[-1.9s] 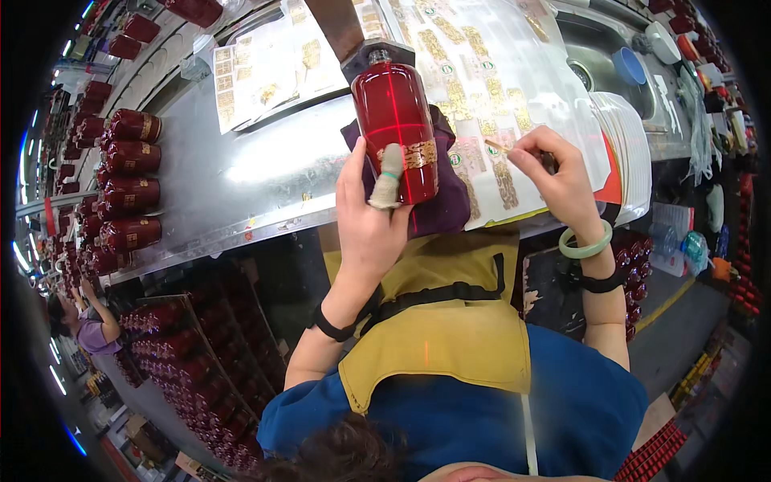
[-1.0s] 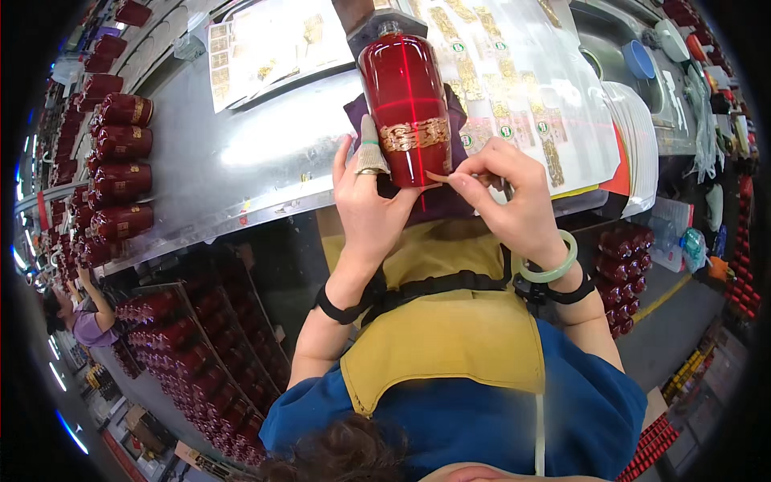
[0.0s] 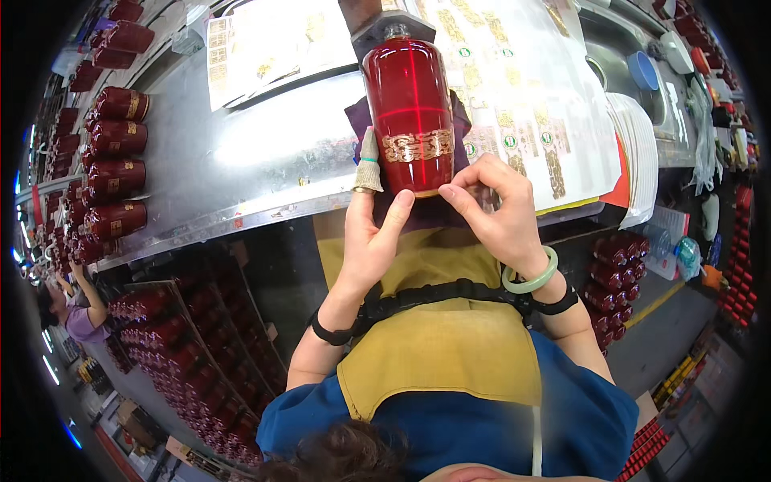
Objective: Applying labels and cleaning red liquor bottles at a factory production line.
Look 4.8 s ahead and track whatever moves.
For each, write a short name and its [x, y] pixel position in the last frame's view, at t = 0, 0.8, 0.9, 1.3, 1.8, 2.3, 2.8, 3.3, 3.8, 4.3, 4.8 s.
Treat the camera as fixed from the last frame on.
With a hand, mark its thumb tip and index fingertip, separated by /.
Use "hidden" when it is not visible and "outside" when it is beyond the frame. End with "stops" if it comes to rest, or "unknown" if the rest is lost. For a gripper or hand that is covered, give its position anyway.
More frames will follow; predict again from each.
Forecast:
left hand: [408, 192]/[372, 136] [404, 190]/[370, 135] [393, 192]/[364, 139] [412, 207]/[412, 192] [398, 197]/[402, 188] [404, 189]/[406, 184] [411, 195]/[409, 178] [401, 190]/[370, 139] unknown
right hand: [446, 191]/[458, 192] [443, 190]/[458, 191] [444, 190]/[458, 191] [442, 191]/[457, 190] [442, 190]/[457, 190] [458, 190]/[471, 187] [456, 190]/[464, 188] [460, 200]/[469, 196] [460, 193]/[470, 192] [458, 192]/[467, 190] [455, 187]/[464, 183]

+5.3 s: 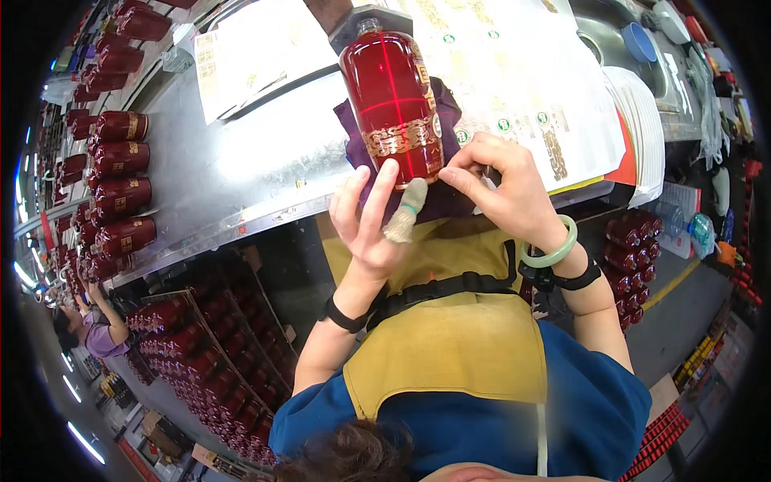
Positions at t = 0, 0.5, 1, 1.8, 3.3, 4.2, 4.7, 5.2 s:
dark green squeegee card: [492, 176] [500, 176] [498, 172] [512, 181] [508, 185] [491, 181] [493, 175] [491, 173]
left hand: [406, 186]/[410, 177] [394, 184]/[385, 173] [391, 188]/[400, 181] [388, 190]/[383, 177] [396, 186]/[375, 163] [398, 181]/[388, 166] [402, 183]/[399, 173] [395, 181]/[381, 166]

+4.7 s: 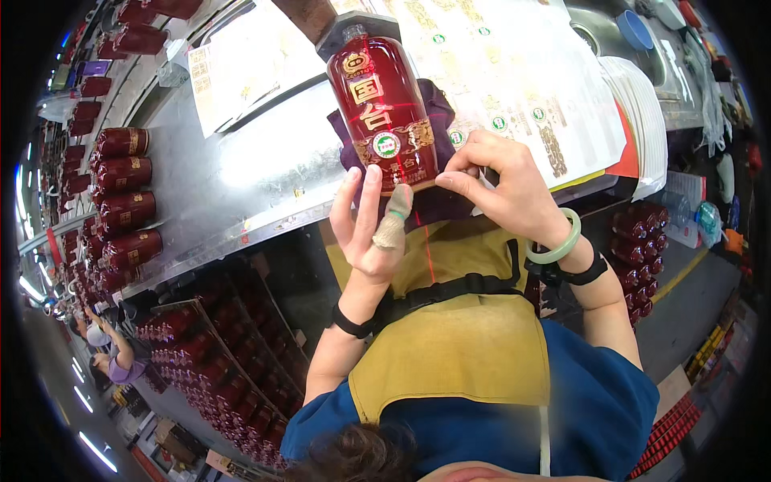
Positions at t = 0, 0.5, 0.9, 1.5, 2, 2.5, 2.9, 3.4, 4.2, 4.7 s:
left hand: [398, 188]/[393, 178] [391, 186]/[375, 172] [396, 188]/[394, 179] [390, 188]/[383, 174] [409, 183]/[410, 173] [393, 190]/[393, 181] [389, 187]/[367, 169] [402, 187]/[394, 178] [404, 185]/[400, 177] [388, 189]/[379, 175]

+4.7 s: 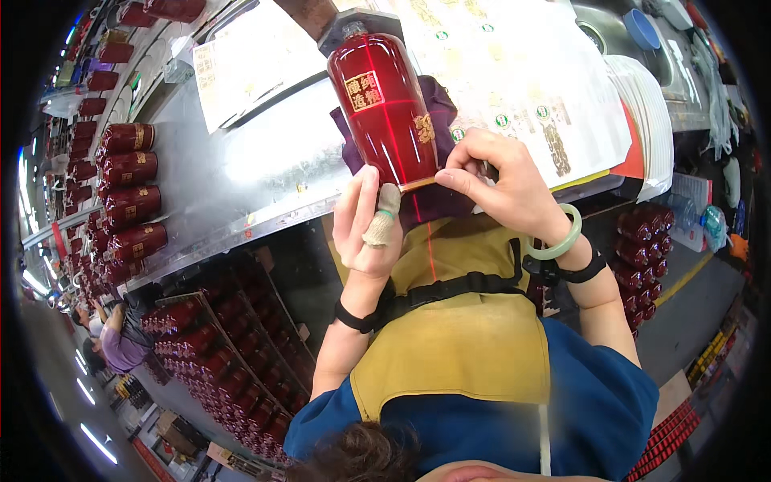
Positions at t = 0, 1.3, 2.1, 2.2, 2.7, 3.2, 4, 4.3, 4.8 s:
thin gold decal strip: [417, 184] [423, 177] [414, 182] [414, 182] [414, 183] [415, 181] [406, 183] [397, 186] [408, 184]
dark green squeegee card: [488, 171] [482, 165] [464, 169] [463, 169] [464, 167] [474, 165] [444, 196] stops
left hand: [388, 186]/[378, 173] [401, 180]/[396, 169] [393, 185]/[388, 172] [396, 184]/[389, 172] [396, 183]/[386, 171] [419, 180]/[419, 165] [399, 181]/[385, 135] [386, 184]/[358, 143] [399, 179]/[389, 143]
right hand: [441, 177]/[458, 176] [440, 167]/[454, 164] [419, 170]/[438, 168] [422, 170]/[439, 169] [423, 173]/[436, 169] [479, 150]/[469, 136] [445, 168]/[445, 162] stops

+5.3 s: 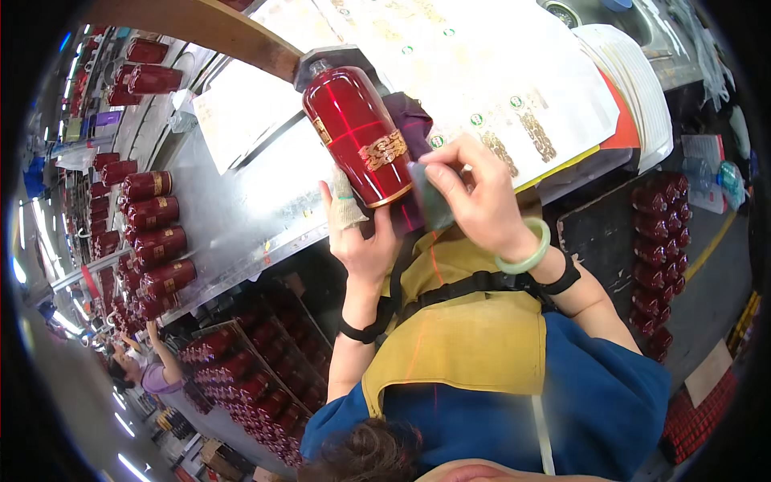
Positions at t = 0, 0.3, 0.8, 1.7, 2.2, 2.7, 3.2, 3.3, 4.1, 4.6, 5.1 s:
red bottle with gold labels: [358, 134] [358, 135] [363, 136] [605, 308] [627, 335] [645, 325] hidden hidden hidden hidden hidden
plain red bottle: hidden hidden hidden hidden hidden hidden hidden hidden hidden [156, 121] [210, 216]
plain red bottle: hidden hidden hidden hidden hidden hidden hidden hidden outside outside [250, 174]
left hand: [377, 197]/[342, 172] [383, 200]/[342, 172] [341, 104]/[359, 95] [549, 208]/[579, 171] [468, 135]/[477, 103] [440, 166]/[447, 138] [358, 171]/[358, 149] [293, 151]/[283, 127] outside [188, 90]/[157, 94] [253, 189]/[206, 185]
right hand: [430, 174]/[430, 167] [434, 174]/[436, 170] [464, 123]/[451, 117] [610, 319]/[608, 319] [630, 343]/[630, 343] [649, 329]/[654, 332] [658, 159]/[658, 147] [625, 77]/[622, 58] outside outside [310, 166]/[264, 130]

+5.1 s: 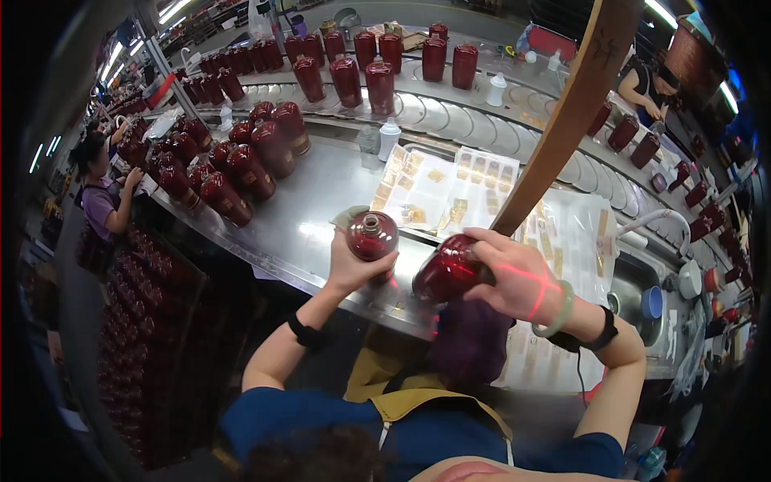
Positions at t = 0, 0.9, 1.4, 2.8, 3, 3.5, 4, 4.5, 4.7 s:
plain red bottle: [451, 269] [437, 256] [437, 256] [437, 256] [437, 256] [437, 256] [437, 256] [433, 257] [433, 263]
plain red bottle: [310, 80] [310, 80] [369, 79] [324, 234] stops
plain red bottle: [381, 87] [381, 87] [443, 98] [343, 176] [345, 185] [345, 192] stops
small white plastic bottle: [388, 140] [388, 140] [388, 140] [388, 140] [388, 140] [326, 140] [347, 126] stops
left hand: [395, 256]/[365, 211] [360, 77]/[328, 58] [396, 80]/[377, 64] [292, 210]/[298, 188] [317, 166]/[304, 154] [335, 147]/[323, 135] [309, 136]/[299, 127] [278, 251]/[276, 217] [372, 277]/[362, 241]
right hand: [472, 296]/[477, 258] [478, 82]/[455, 61] [467, 91]/[444, 68] [355, 163]/[354, 157] [353, 172]/[344, 168] [412, 122]/[409, 117] [575, 203]/[566, 199] [437, 260]/[447, 237] [437, 256]/[442, 238]

